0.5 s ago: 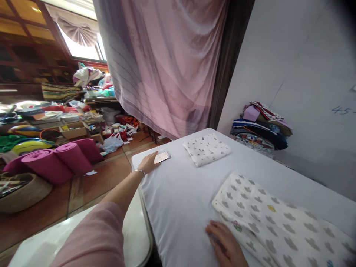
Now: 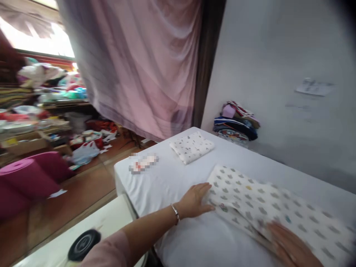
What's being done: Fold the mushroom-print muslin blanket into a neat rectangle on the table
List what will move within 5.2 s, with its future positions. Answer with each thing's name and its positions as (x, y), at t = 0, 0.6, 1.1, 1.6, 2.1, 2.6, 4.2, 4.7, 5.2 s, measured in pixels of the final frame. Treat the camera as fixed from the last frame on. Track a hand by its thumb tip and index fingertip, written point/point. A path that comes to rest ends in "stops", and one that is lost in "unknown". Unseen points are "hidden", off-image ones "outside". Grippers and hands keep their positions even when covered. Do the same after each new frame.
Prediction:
mushroom-print muslin blanket: (273, 211) (275, 214) (294, 225) (287, 198) (279, 197) (286, 201) outside (331, 236) (291, 212)
left hand: (212, 210)/(212, 186) (217, 180)/(223, 176) (210, 177)/(214, 171) (259, 153)/(256, 146) (229, 202)/(233, 204) (235, 168)/(237, 165) (248, 193)/(246, 174) unknown

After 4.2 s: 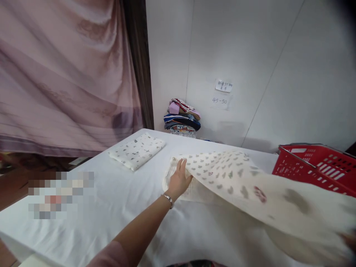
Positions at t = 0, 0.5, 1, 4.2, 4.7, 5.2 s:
mushroom-print muslin blanket: (245, 185) (227, 182) (204, 178) hidden hidden (212, 166)

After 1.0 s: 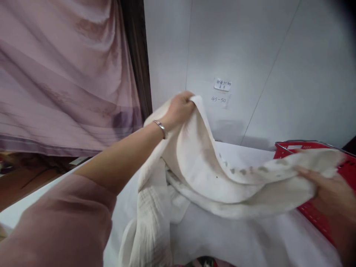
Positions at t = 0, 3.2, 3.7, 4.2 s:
mushroom-print muslin blanket: (203, 174) hidden hidden (211, 163)

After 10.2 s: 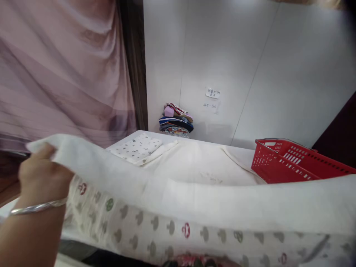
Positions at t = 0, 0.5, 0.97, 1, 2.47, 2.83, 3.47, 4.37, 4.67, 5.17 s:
mushroom-print muslin blanket: hidden hidden (191, 174) (191, 174) (194, 181) (194, 181) (194, 171) (193, 169) (188, 179) (181, 183)

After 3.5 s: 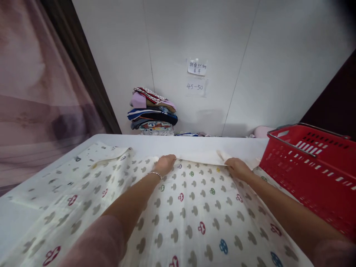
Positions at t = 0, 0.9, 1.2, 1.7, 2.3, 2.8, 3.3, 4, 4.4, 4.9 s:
mushroom-print muslin blanket: (181, 211) (175, 226) outside outside outside outside outside hidden outside outside
left hand: (175, 160)/(175, 162) (137, 159)/(137, 160) (138, 183)/(143, 172) (187, 234)/(199, 226) (202, 249)/(191, 227) outside/(185, 237) outside outside/(207, 252) outside outside
right hand: (230, 166)/(224, 167) (227, 174)/(225, 175) (215, 205)/(210, 205) (226, 254)/(214, 238) (226, 234)/(218, 228) (222, 246)/(214, 230) (234, 218)/(229, 219) outside/(229, 265) outside/(211, 266) outside

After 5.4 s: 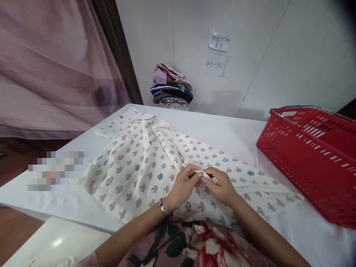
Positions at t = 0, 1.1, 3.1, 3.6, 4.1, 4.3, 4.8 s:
mushroom-print muslin blanket: (170, 172) (171, 173) (180, 177) (177, 174) (174, 168) (175, 159) (166, 177)
left hand: (202, 173)/(201, 173) (199, 164)/(202, 159) (170, 133)/(166, 138) (169, 133)/(165, 136) (170, 132)/(168, 139) (172, 130)/(166, 137) (201, 151)/(200, 156)
right hand: (204, 178)/(202, 178) (224, 165)/(220, 159) (281, 143)/(281, 140) (293, 126)/(290, 125) (285, 119)/(282, 119) (275, 120)/(272, 116) (209, 151)/(203, 148)

